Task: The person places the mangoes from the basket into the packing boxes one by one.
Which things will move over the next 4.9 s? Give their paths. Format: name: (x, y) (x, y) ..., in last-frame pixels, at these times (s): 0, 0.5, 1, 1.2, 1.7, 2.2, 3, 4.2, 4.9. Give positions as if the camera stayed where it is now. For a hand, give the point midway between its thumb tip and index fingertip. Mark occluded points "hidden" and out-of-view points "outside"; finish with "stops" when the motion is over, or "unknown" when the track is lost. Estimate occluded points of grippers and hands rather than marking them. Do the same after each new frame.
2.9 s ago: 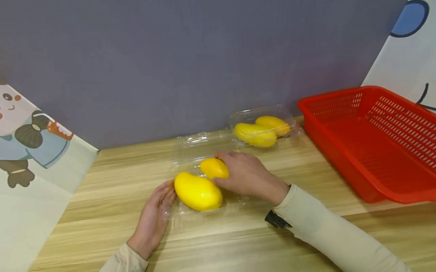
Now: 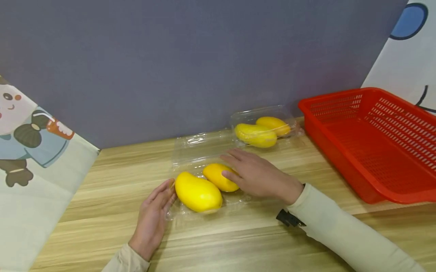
left hand: (170, 186) (165, 187) (164, 168) (163, 164) (158, 158) (154, 152) (148, 151) (154, 179) (180, 208)
right hand: (223, 166) (223, 157) (226, 153) (227, 150) (225, 145) (228, 140) (233, 138) (239, 161) (236, 186)

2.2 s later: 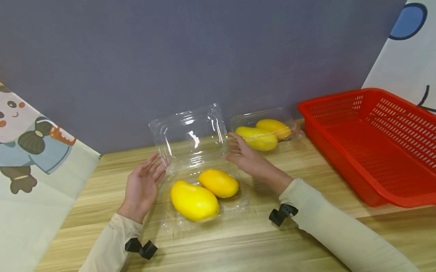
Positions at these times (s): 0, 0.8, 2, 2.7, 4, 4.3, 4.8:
small orange-yellow mango: (219, 184) (219, 184) (219, 184) (219, 184) (216, 171) stops
large yellow mango: (194, 202) (194, 202) (194, 202) (194, 202) (194, 187) stops
left hand: (154, 157) (148, 156) (154, 183) (180, 212) (181, 196) (181, 197) (172, 191)
right hand: (227, 143) (232, 141) (238, 164) (236, 189) (236, 172) (245, 181) (241, 192)

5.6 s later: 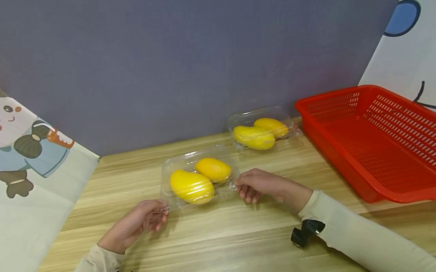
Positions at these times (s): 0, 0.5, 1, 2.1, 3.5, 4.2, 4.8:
clear plastic clamshell box: (200, 178) (200, 178) (200, 178) (200, 177) (200, 175) (201, 174) (199, 169)
left hand: (167, 211) (168, 209) (168, 210) (167, 211) (160, 195) (192, 208) (189, 199)
right hand: (239, 191) (240, 191) (240, 191) (240, 191) (239, 174) (217, 199) (216, 194)

